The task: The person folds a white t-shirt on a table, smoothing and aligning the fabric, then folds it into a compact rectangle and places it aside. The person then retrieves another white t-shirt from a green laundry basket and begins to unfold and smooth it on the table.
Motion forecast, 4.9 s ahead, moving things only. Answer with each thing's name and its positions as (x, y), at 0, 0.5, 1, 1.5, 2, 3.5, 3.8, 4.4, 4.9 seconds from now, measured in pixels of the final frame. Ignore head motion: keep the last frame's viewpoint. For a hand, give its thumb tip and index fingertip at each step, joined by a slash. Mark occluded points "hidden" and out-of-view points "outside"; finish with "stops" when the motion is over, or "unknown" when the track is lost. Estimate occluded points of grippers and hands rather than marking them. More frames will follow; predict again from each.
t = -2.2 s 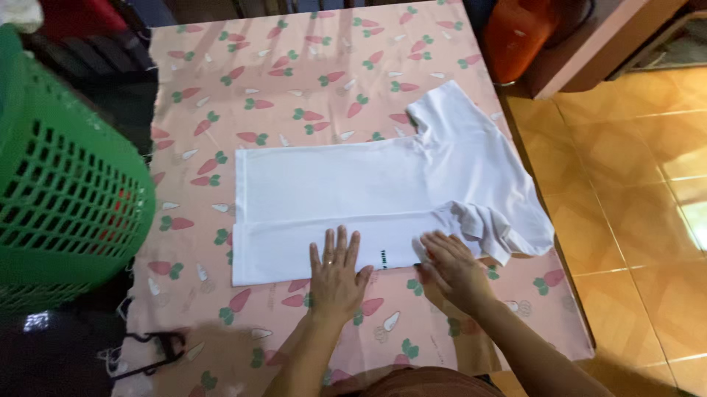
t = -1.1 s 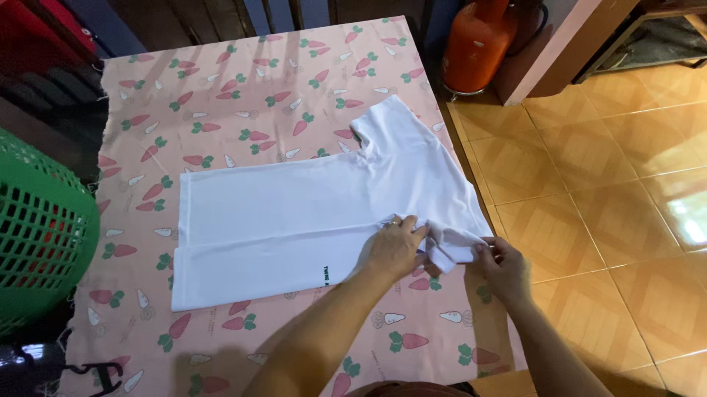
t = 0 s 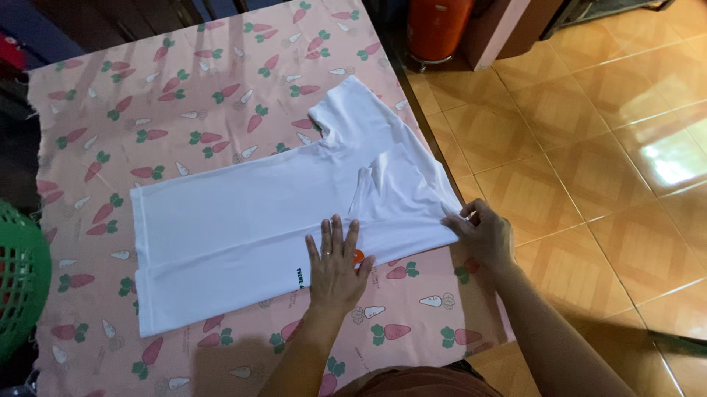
white t-shirt with orange number: (307, 210) (305, 207) (309, 204) (305, 206) (303, 204) (295, 205) (294, 201) (300, 203) (303, 206)
left hand: (373, 256)/(353, 221) (371, 256)/(352, 220) (372, 255)/(352, 220) (366, 254)/(350, 223) (365, 178)/(359, 166) (386, 158)/(367, 149) (378, 171)/(361, 160) (405, 225)/(419, 212) (378, 239)/(361, 228)
right hand: (442, 221)/(464, 220) (408, 239)/(401, 222) (403, 248)/(429, 204) (385, 226)/(407, 183) (386, 223)/(405, 178) (387, 222)/(412, 176) (387, 222)/(412, 177) (444, 201)/(453, 185) (429, 214)/(437, 202)

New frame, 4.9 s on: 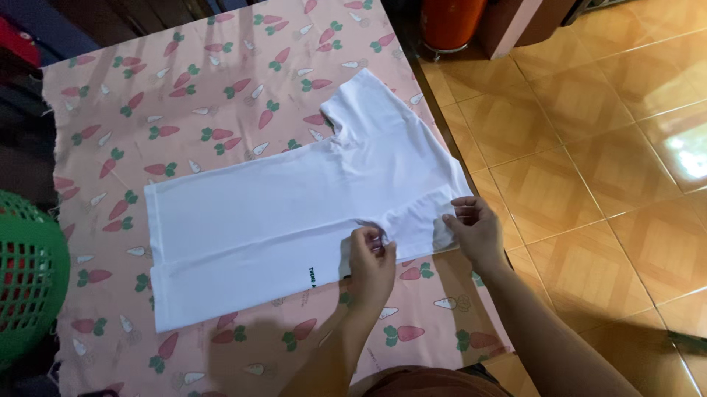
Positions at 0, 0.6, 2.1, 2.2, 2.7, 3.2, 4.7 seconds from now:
white t-shirt with orange number: (318, 207) (320, 207) (312, 209) (307, 211) (309, 222) (307, 232) (312, 246)
left hand: (393, 242)/(377, 230) (394, 241)/(375, 214) (264, 217)/(233, 191) (252, 214)/(221, 189) (216, 208)/(189, 181) (186, 199)/(181, 183) (191, 275)/(188, 266)
right hand: (446, 217)/(454, 204) (453, 218)/(446, 194) (323, 239)/(323, 196) (316, 236)/(318, 193) (337, 179)/(304, 156) (388, 141)/(384, 135) (362, 247)/(356, 229)

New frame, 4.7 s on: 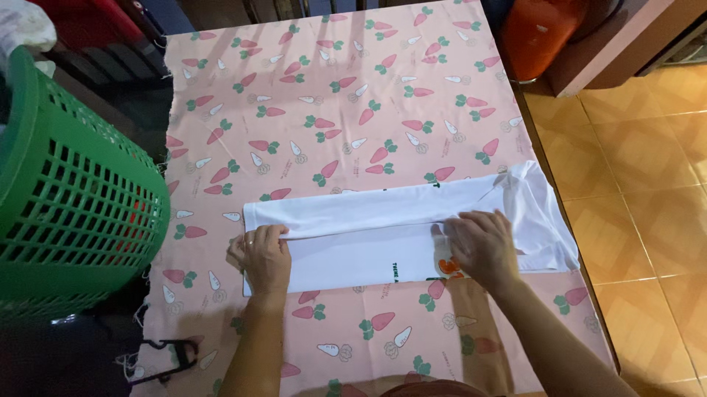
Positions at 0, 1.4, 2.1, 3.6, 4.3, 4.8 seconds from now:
white t-shirt with orange number: (403, 232) (393, 241) (390, 241) (385, 243) stops
left hand: (282, 240)/(283, 231) (328, 242)/(320, 213) (289, 231)/(263, 210) (467, 231)/(457, 199) stops
right hand: (452, 240)/(451, 222) (382, 254)/(386, 211) (382, 255)/(387, 212) (493, 168)/(506, 153) (510, 188)/(517, 192) (515, 183)/(524, 189)

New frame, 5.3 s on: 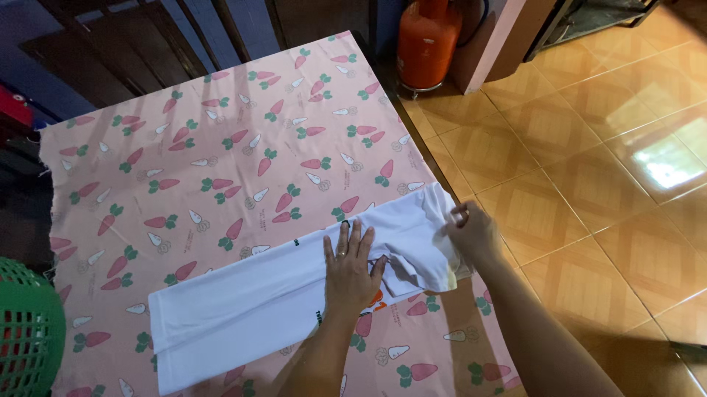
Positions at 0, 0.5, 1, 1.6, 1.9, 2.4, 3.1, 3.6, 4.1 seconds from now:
right hand: (444, 221)/(455, 214) (432, 192)/(436, 189) (432, 192)/(437, 194) (437, 190)/(447, 193) (455, 177)/(458, 186) (426, 204)/(453, 221) (428, 197)/(440, 198) (439, 185)/(446, 180) (442, 183)/(454, 172)

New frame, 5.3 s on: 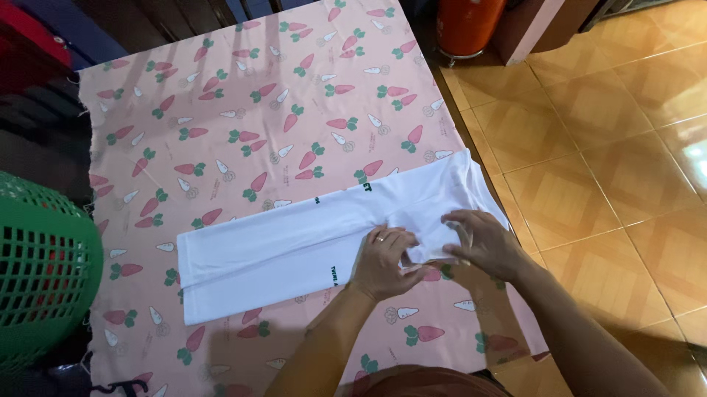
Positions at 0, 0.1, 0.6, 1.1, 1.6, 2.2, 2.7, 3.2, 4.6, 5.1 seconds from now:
left hand: (423, 269)/(414, 246) (426, 262)/(418, 246) (430, 233)/(428, 223) (413, 262)/(413, 257) (416, 272)/(415, 260) (405, 251)/(411, 245) (404, 247)/(407, 241) (388, 197)/(376, 176) (414, 222)/(419, 201) (438, 253)/(426, 214)
right hand: (444, 249)/(447, 219) (439, 266)/(442, 224) (462, 234)/(450, 216) (472, 246)/(462, 233) (465, 262)/(464, 253) (477, 243)/(475, 235) (472, 246)/(466, 228) (447, 166)/(450, 161) (460, 182)/(470, 179) (446, 190)/(449, 178)

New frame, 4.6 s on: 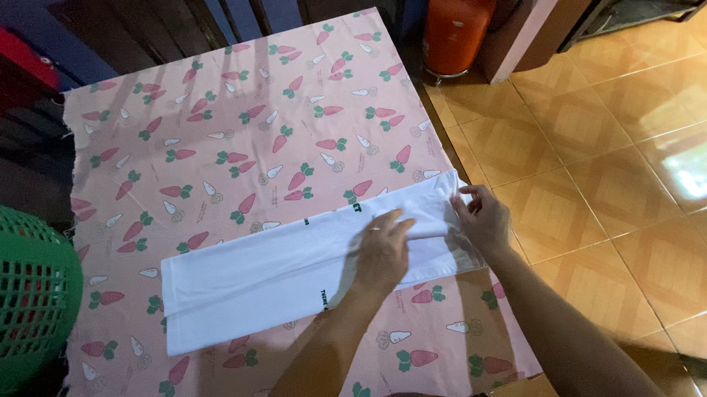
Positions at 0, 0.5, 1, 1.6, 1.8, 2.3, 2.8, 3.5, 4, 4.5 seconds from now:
left hand: (406, 239)/(410, 218) (430, 271)/(417, 231) (427, 269)/(412, 235) (399, 237)/(406, 218) (399, 243)/(407, 223) (421, 238)/(426, 211) (425, 241)/(432, 213) (426, 237)/(434, 211) (428, 237)/(433, 215) (406, 246)/(409, 219)
right hand: (450, 200)/(460, 196) (436, 207)/(440, 195) (408, 223)/(420, 192) (421, 238)/(421, 209) (433, 239)/(427, 210) (458, 233)/(471, 200) (449, 175)/(456, 175) (450, 167)/(460, 171) (463, 215)/(466, 202) (432, 234)/(430, 228)

